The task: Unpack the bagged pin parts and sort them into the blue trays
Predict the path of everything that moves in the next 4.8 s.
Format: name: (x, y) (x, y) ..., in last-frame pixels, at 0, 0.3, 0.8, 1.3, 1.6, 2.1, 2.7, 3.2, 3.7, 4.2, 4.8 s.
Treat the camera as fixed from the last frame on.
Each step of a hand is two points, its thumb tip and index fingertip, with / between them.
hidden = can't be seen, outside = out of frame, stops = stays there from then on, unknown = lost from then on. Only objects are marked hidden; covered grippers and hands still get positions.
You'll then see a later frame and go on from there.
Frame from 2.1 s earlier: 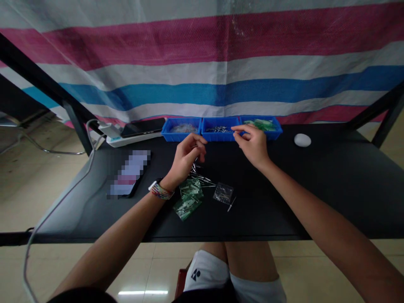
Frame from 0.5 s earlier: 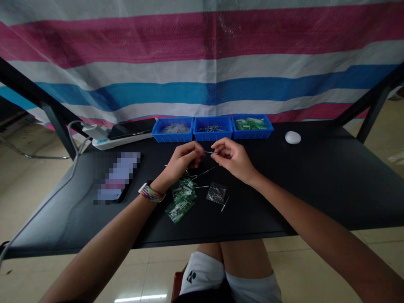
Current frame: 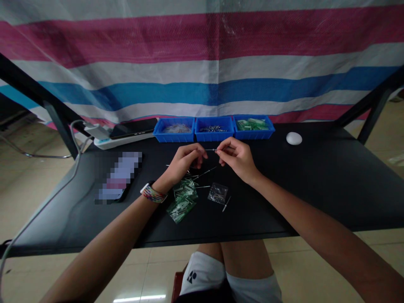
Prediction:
thin metal pin: (210, 170) (210, 170) (210, 170) (210, 170) (205, 172) (210, 169) (211, 155) stops
right hand: (215, 152)/(220, 152) (215, 154)/(218, 153) (216, 151)/(221, 152) (226, 140)/(221, 138) (211, 171)/(206, 169) (213, 170)/(213, 170) (213, 157)/(217, 154) (212, 156)/(218, 155) (215, 152)/(218, 151) stops

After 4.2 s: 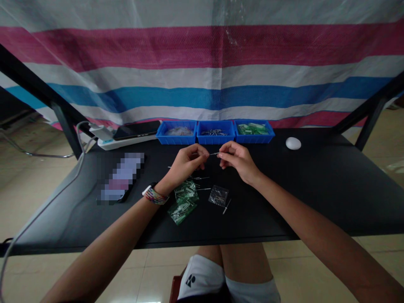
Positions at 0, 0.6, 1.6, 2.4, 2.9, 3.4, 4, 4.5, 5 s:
thin metal pin: (205, 178) (205, 178) (205, 178) (199, 178) (212, 174) (220, 161) (214, 153) stops
left hand: (212, 156)/(207, 158) (209, 154)/(206, 155) (210, 157)/(205, 159) (203, 154)/(201, 155) (207, 156)/(202, 158) (210, 159)/(208, 162) (211, 154)/(207, 161) (212, 157)/(206, 159) (208, 153)/(206, 160)
right hand: (217, 155)/(222, 153) (218, 157)/(222, 155) (221, 149)/(225, 149) (203, 177)/(201, 179) (216, 174)/(211, 175) (219, 158)/(216, 157) (217, 155)/(218, 151) (219, 151)/(221, 157) (215, 156)/(221, 157)

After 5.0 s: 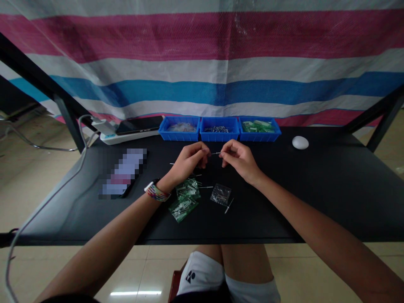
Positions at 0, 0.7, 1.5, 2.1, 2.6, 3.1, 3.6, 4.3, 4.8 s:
thin metal pin: hidden hidden hidden hidden (210, 151) (215, 151) (216, 152) (216, 152) (223, 128)
left hand: (211, 151)/(208, 157) (215, 155)/(210, 156) (193, 142)/(192, 145) (199, 156)/(197, 156) (214, 153)/(207, 154) (210, 151)/(207, 155) (214, 153)/(208, 155) (206, 152)/(204, 149) (186, 161)/(192, 160)
right hand: (218, 154)/(224, 155) (220, 154)/(224, 153) (234, 133)/(231, 127) (228, 151)/(221, 154) (209, 164)/(210, 163) (217, 153)/(221, 154) (220, 153)/(223, 149) (221, 155)/(224, 153) (229, 132)/(230, 130)

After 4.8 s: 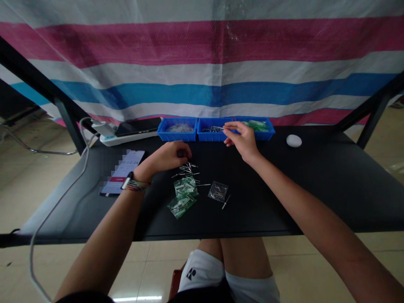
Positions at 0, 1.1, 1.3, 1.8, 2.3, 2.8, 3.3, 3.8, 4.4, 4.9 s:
left hand: (185, 160)/(190, 159) (208, 156)/(205, 155) (209, 154)/(204, 154) (208, 153)/(205, 157) (209, 154)/(203, 155) (207, 152)/(205, 156) (210, 156)/(204, 154) (193, 145)/(193, 144) (186, 163)/(189, 163) (206, 157)/(203, 155)
right hand: (225, 132)/(226, 130) (216, 152)/(218, 152) (215, 152)/(219, 150) (215, 152)/(219, 150) (215, 148)/(219, 155) (214, 149)/(217, 151) (214, 151)/(219, 152) (234, 135)/(228, 129) (221, 154)/(215, 156) (214, 153)/(215, 154)

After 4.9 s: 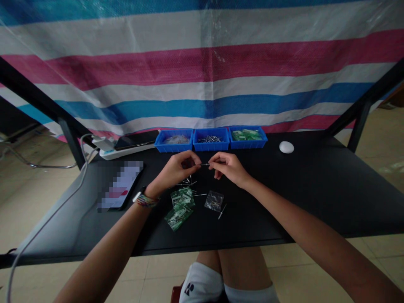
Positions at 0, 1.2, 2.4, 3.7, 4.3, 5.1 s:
thin metal pin: (205, 164) (206, 164) (205, 163) (208, 177) stops
thin metal pin: hidden hidden hidden (197, 173) (203, 169) (205, 161)
left hand: (201, 167)/(199, 166) (203, 166)/(198, 167) (203, 167)/(199, 162) (192, 174)/(193, 172) (204, 171)/(199, 167) (203, 163)/(200, 164)
right hand: (209, 164)/(210, 164) (208, 161)/(211, 163) (209, 164)/(212, 163) (213, 158)/(213, 161) (198, 177)/(205, 170) (207, 161)/(212, 162)

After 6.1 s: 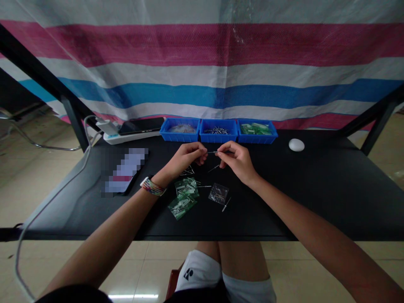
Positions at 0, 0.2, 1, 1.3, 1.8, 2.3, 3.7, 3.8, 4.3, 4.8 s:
thin metal pin: (214, 168) (214, 168) (214, 168) (214, 167) (213, 158) (212, 151) stops
thin metal pin: (212, 152) (213, 152) (226, 130) hidden hidden hidden hidden hidden hidden hidden
left hand: (209, 151)/(205, 157) (210, 154)/(205, 155) (208, 158)/(205, 158) (209, 170)/(210, 169) (207, 162)/(209, 161) (207, 149)/(206, 157) (209, 153)/(202, 154) (208, 153)/(203, 154) (209, 152)/(203, 159) (212, 154)/(205, 155)
right hand: (215, 153)/(220, 153) (217, 153)/(219, 152) (229, 135)/(230, 135) (241, 135)/(235, 133) (216, 156)/(217, 160) (218, 152)/(221, 152) (216, 153)/(220, 151) (216, 153)/(220, 150) (215, 154)/(219, 147) (217, 154)/(220, 154)

